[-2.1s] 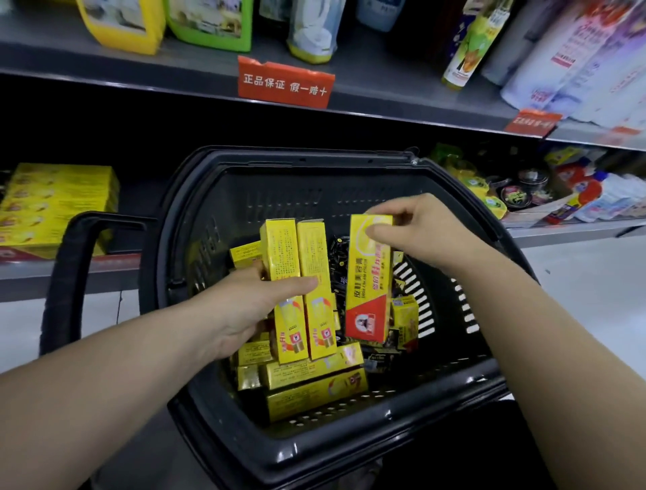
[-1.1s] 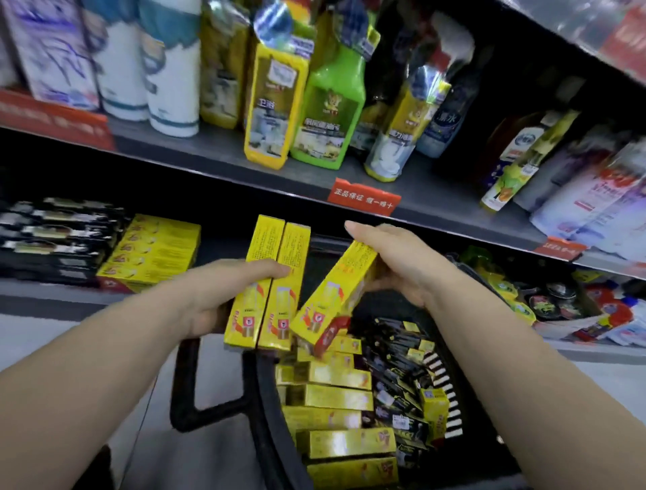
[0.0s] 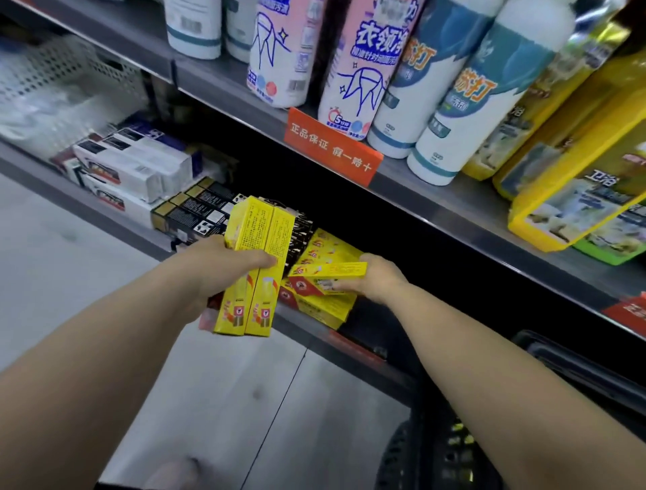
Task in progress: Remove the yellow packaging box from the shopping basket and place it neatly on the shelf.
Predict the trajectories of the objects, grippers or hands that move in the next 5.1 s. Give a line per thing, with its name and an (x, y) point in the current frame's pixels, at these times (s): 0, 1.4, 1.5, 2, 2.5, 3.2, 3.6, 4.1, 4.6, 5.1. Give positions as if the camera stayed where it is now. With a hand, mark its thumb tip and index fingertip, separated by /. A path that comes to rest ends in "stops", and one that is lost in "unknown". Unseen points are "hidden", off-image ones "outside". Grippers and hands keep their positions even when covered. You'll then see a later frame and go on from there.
yellow shoe cream box: (325, 278) (340, 304) stops
yellow shoe cream box: (271, 272) (288, 272) (298, 274) (360, 249) (327, 272) (332, 274) stops
yellow shoe cream box: (242, 267) (261, 267) (271, 270) (273, 259) (271, 259) (295, 281) (354, 247) (334, 260) (340, 265) (340, 265)
left hand: (280, 258)/(255, 260) (294, 262)/(273, 262) (303, 267)/(292, 268) (302, 241)/(282, 251) (308, 237)/(259, 244) (325, 259)/(304, 266) (307, 266)/(297, 258) (309, 271)/(304, 265) (349, 279)/(348, 272) (595, 472)/(606, 458)
right hand: (330, 286)/(355, 262) (317, 236)/(323, 232) (323, 232)/(317, 220) (367, 243)/(374, 244) (322, 294)/(338, 266) (301, 286)/(289, 244) (362, 253)/(372, 245) (349, 282)/(365, 258) (360, 289)/(364, 288) (578, 442)/(577, 429)

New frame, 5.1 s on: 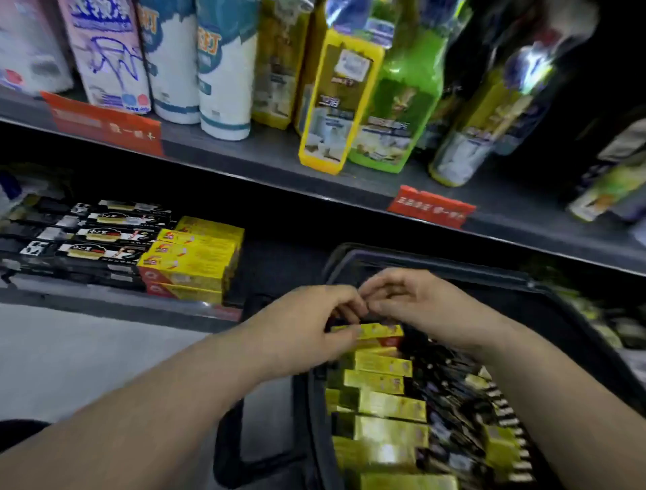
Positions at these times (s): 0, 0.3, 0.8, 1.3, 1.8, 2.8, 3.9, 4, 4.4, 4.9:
yellow shoe cream box: hidden hidden (393, 401) (396, 377) (394, 370) (384, 388) (408, 391) (408, 388) (383, 361) (381, 354)
yellow shoe cream box: hidden outside outside outside (409, 475) (418, 399) (447, 401) (447, 399) (421, 368) (423, 360)
yellow shoe cream box: (500, 450) hidden hidden hidden hidden (511, 470) (480, 427) (479, 426) (481, 370) (451, 378)
left hand: (365, 325)/(375, 313) (433, 437)/(439, 420) (413, 441)/(400, 418) (417, 370)/(401, 370) (419, 363)/(389, 349) (421, 411)/(402, 375) (446, 386)/(444, 392) (448, 383)/(445, 387) (425, 355)/(410, 354) (418, 343)/(424, 356)
right hand: (366, 310)/(358, 301) (445, 445)/(431, 429) (411, 419)/(403, 384) (417, 469)/(410, 422) (425, 488)/(425, 462) (507, 459)/(504, 420) (472, 329)/(427, 355) (440, 349)/(420, 355) (505, 310)/(464, 323) (445, 316)/(429, 306)

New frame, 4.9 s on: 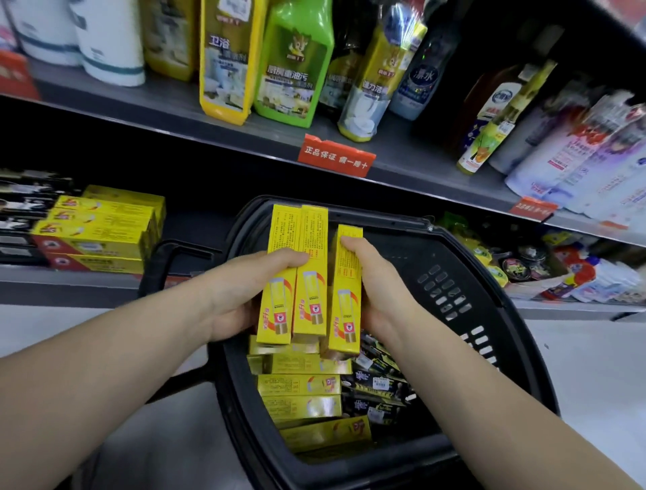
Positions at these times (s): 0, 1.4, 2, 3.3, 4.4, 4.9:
yellow shoe cream box: (280, 274) outside (22, 225) (47, 233) (92, 168) (120, 177)
yellow shoe cream box: (312, 271) (19, 208) (42, 206) (115, 189) hidden (114, 186)
yellow shoe cream box: (344, 291) (120, 192) (108, 197) stops
left hand: (311, 260)/(318, 273) (15, 198)/(5, 209) (42, 202)/(46, 210) (62, 206)/(62, 228) (54, 204)/(7, 166) (93, 245)/(91, 227)
right hand: (337, 239)/(330, 238) (134, 182)/(150, 180) (57, 179)/(69, 167) (130, 189)/(139, 186) (105, 176)/(119, 159) (131, 182)/(134, 170)

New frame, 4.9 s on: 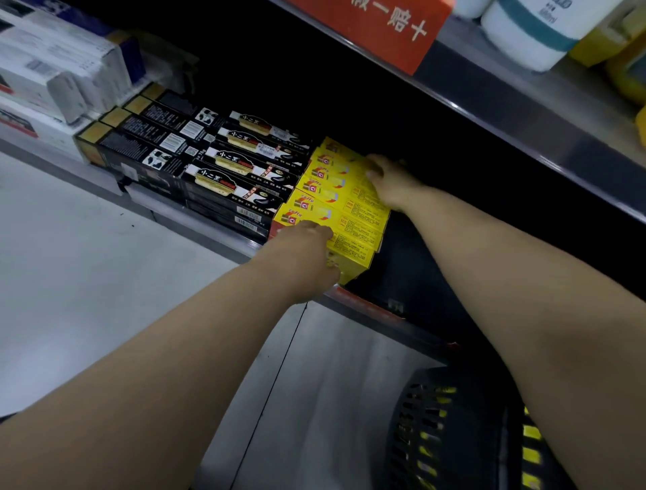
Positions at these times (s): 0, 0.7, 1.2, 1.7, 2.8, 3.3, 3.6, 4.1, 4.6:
left hand: (335, 264)/(330, 230) (482, 287)/(486, 269) outside outside outside outside outside outside outside
right hand: (365, 170)/(367, 152) (469, 264)/(462, 247) outside outside outside outside outside outside outside

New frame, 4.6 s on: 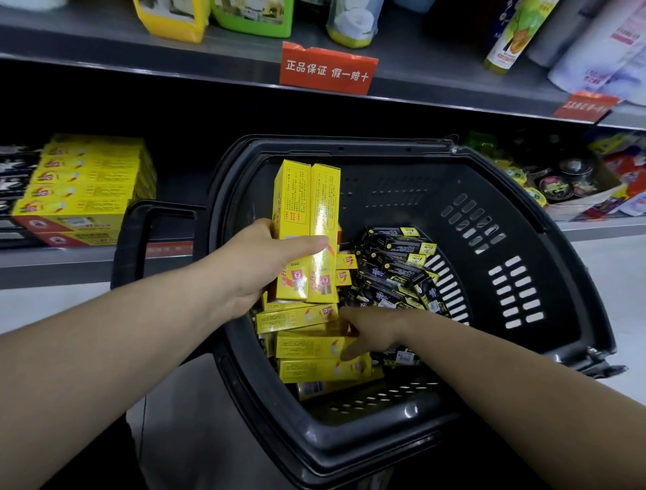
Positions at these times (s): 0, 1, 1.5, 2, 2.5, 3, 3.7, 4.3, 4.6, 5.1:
yellow shoe cream box: (293, 230) (106, 183) outside outside outside outside outside outside (3, 172) (74, 149)
yellow shoe cream box: (324, 233) (153, 176) outside outside outside outside (78, 165) (64, 172) (63, 170) (60, 168)
yellow shoe cream box: (317, 347) (175, 176) (15, 186) (28, 155) (67, 193) (47, 189) stops
left hand: (335, 239)/(303, 227) (131, 179)/(171, 173) outside/(6, 206) outside outside outside outside/(10, 183) outside/(0, 181) outside/(11, 169) (53, 197)/(43, 176)
right hand: (342, 359)/(336, 323) (195, 155)/(209, 152) (46, 141)/(94, 130) (74, 153)/(102, 146) (115, 204)/(114, 175) outside (68, 155)/(114, 159) (69, 198)/(69, 144) (15, 183)/outside (89, 155)/(88, 137)

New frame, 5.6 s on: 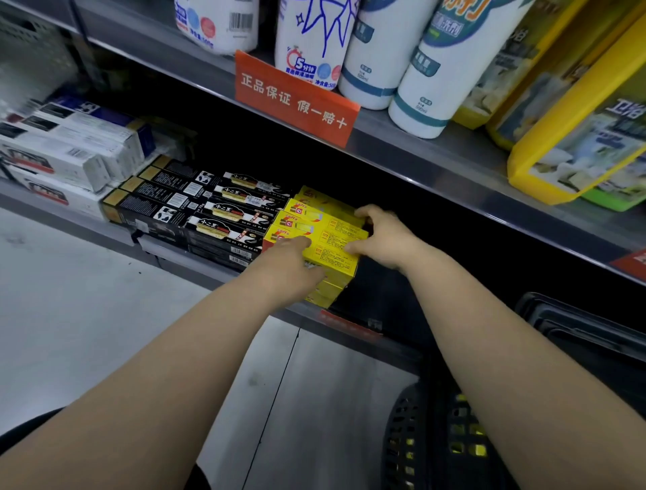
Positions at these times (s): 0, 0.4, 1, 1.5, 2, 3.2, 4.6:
yellow shoe cream box: hidden hidden hidden (580, 449) (603, 423) (598, 426) (411, 336)
yellow shoe cream box: hidden hidden hidden hidden (502, 443) outside (456, 341)
left hand: (324, 265)/(313, 234) (498, 377)/(501, 347) outside outside/(601, 428) outside/(599, 382) outside/(634, 421) (474, 339)/(448, 323)
right hand: (342, 246)/(353, 208) (515, 370)/(513, 329) (501, 463)/(501, 403) (583, 438)/(603, 440) (508, 452)/(504, 420) (554, 452)/(536, 437) (507, 319)/(489, 278)

